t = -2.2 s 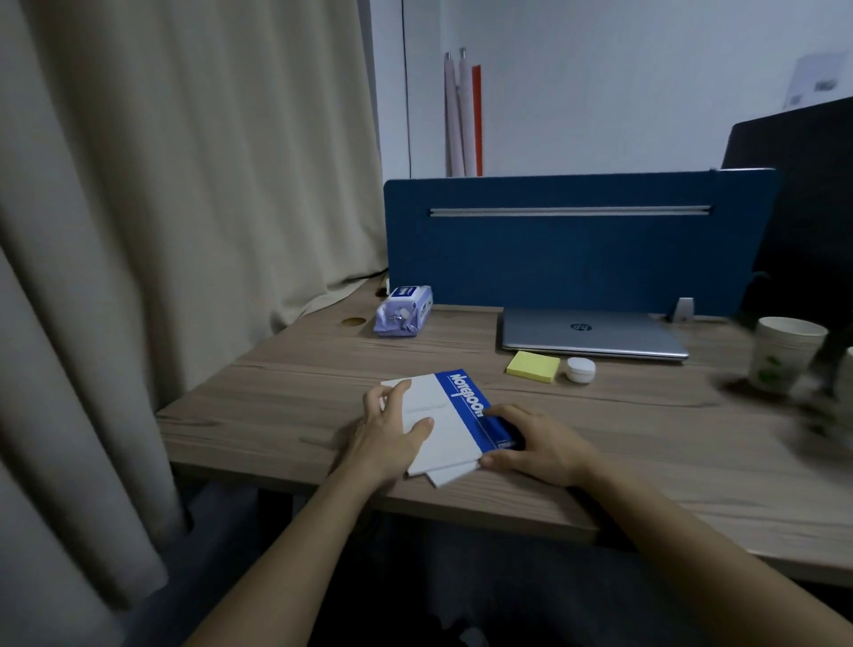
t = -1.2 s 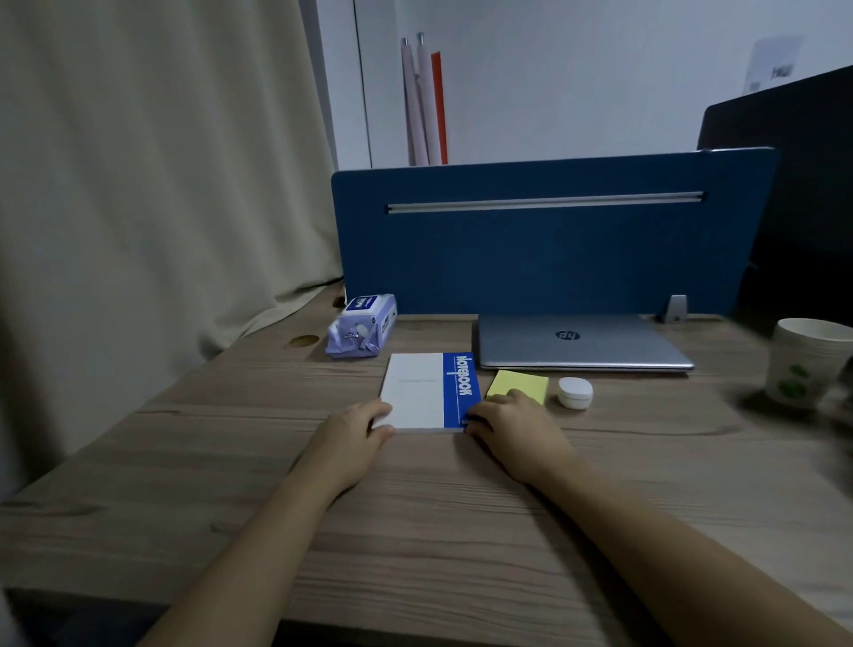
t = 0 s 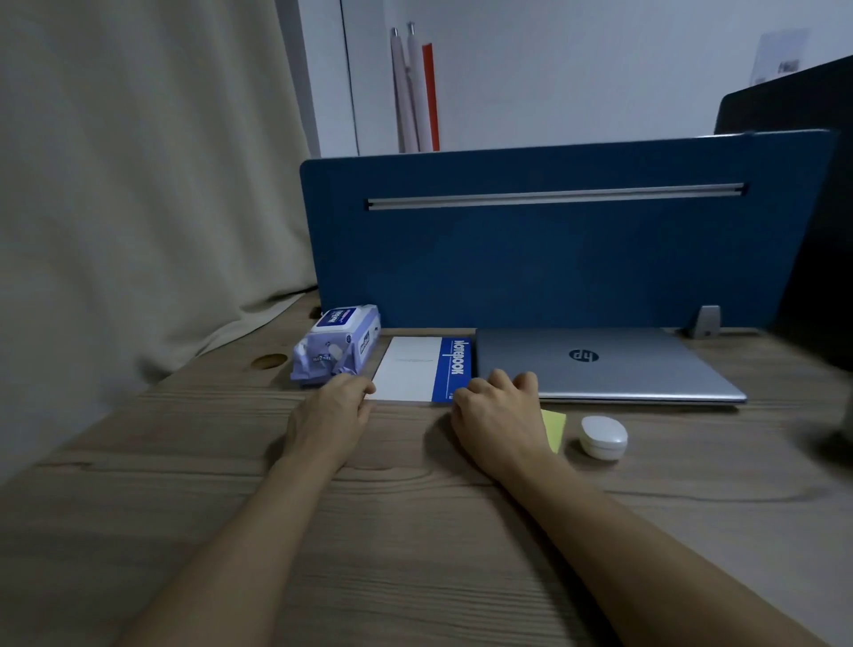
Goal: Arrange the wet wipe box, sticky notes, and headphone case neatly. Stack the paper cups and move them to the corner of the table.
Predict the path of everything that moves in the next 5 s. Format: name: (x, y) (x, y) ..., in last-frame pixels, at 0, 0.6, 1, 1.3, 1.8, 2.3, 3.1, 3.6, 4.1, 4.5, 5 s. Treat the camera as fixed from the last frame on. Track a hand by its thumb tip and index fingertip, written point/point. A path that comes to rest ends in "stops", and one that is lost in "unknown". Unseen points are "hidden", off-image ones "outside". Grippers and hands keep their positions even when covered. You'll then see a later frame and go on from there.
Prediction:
yellow sticky note pad: (550, 428) (550, 428) (541, 436) (548, 433) (405, 394) (426, 354) (434, 367) stops
white headphone case: (602, 438) (602, 438) (603, 437) (597, 434) (520, 394) (477, 362) (457, 378) (452, 383) stops
left hand: (370, 397)/(373, 385) (474, 489)/(448, 429) (556, 468)/(507, 397) (568, 454)/(512, 387) (411, 417)/(383, 362) (428, 376)/(415, 333) (427, 382)/(424, 342) (410, 373)/(423, 341) (454, 416)/(484, 380) (638, 541)/(669, 503) (845, 568)/(845, 526)
right hand: (457, 404)/(468, 413) (600, 449)/(612, 410) (592, 465)/(598, 412) (580, 452)/(582, 410) (514, 412)/(518, 376) (479, 372)/(481, 356) (457, 384)/(463, 366) (457, 386)/(462, 365) (552, 421)/(551, 393) (774, 528)/(766, 482) outside

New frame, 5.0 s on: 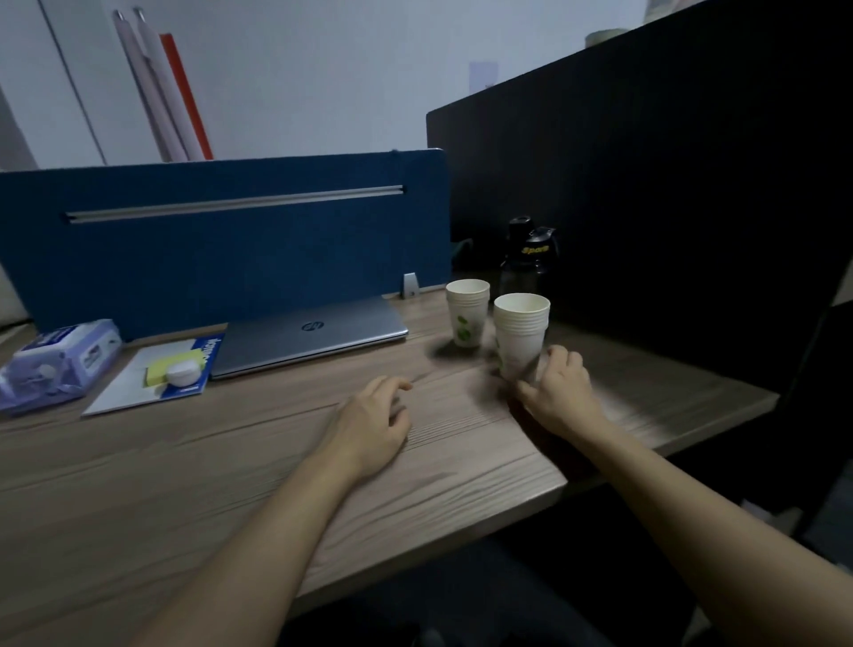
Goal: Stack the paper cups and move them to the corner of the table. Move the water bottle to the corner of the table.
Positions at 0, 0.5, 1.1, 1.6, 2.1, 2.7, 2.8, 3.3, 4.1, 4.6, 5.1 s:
taller stack of paper cups: (520, 336) (504, 327) (503, 331) (478, 247) (465, 271) (453, 290) (446, 287) (407, 271) (395, 265) stops
shorter stack of paper cups: (468, 313) (468, 313) (468, 313) (468, 313) (468, 313) (452, 323) (445, 318) (409, 298) (399, 290) stops
left hand: (405, 410)/(412, 388) (411, 367)/(415, 347) (413, 377)/(408, 358) (409, 386)/(405, 361) (408, 385)/(405, 359) (365, 356)/(370, 333) (361, 353)/(367, 331) (361, 341)/(363, 322) (362, 344)/(362, 325) (361, 369)/(366, 348) (349, 377)/(356, 352)
right hand: (513, 385)/(548, 359) (489, 347)/(510, 325) (484, 351)/(507, 325) (459, 269)/(485, 242) (448, 290)/(472, 267) (450, 332)/(469, 319) (444, 329)/(460, 319) (411, 308)/(427, 303) (423, 309)/(427, 302) (506, 329)/(512, 324) (525, 328)/(556, 310)

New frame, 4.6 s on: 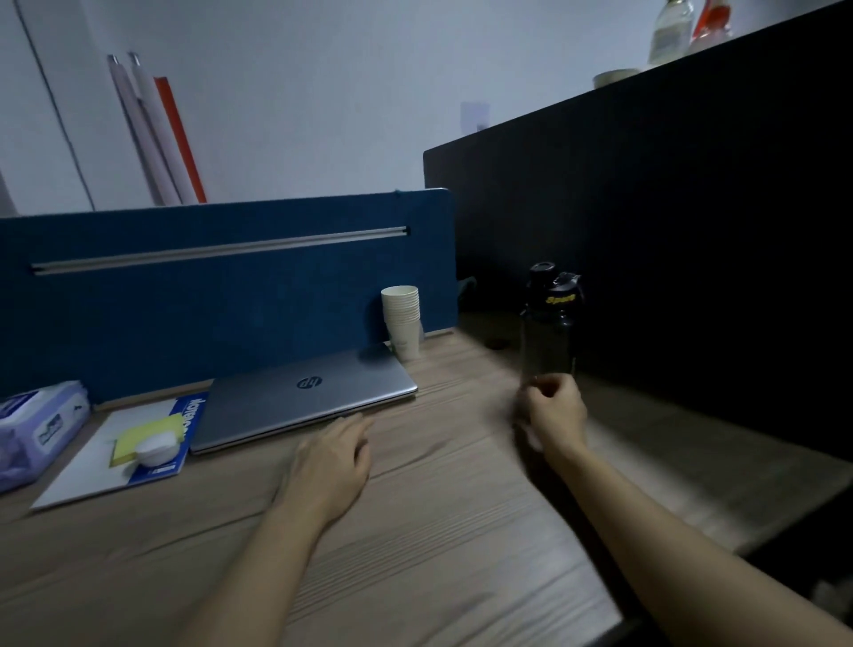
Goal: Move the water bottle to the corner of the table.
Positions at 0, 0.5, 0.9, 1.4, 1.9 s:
dark sports water bottle: (549, 334) (551, 339) (525, 336) (477, 323) (454, 310)
left hand: (367, 440)/(371, 412) (354, 451)/(360, 419) (338, 429)/(343, 402) (347, 403)/(352, 385) (353, 395)/(355, 388)
right hand: (530, 386)/(536, 380) (552, 385)/(584, 363) (523, 374)/(549, 352) (473, 364)/(497, 341) (451, 351)/(473, 329)

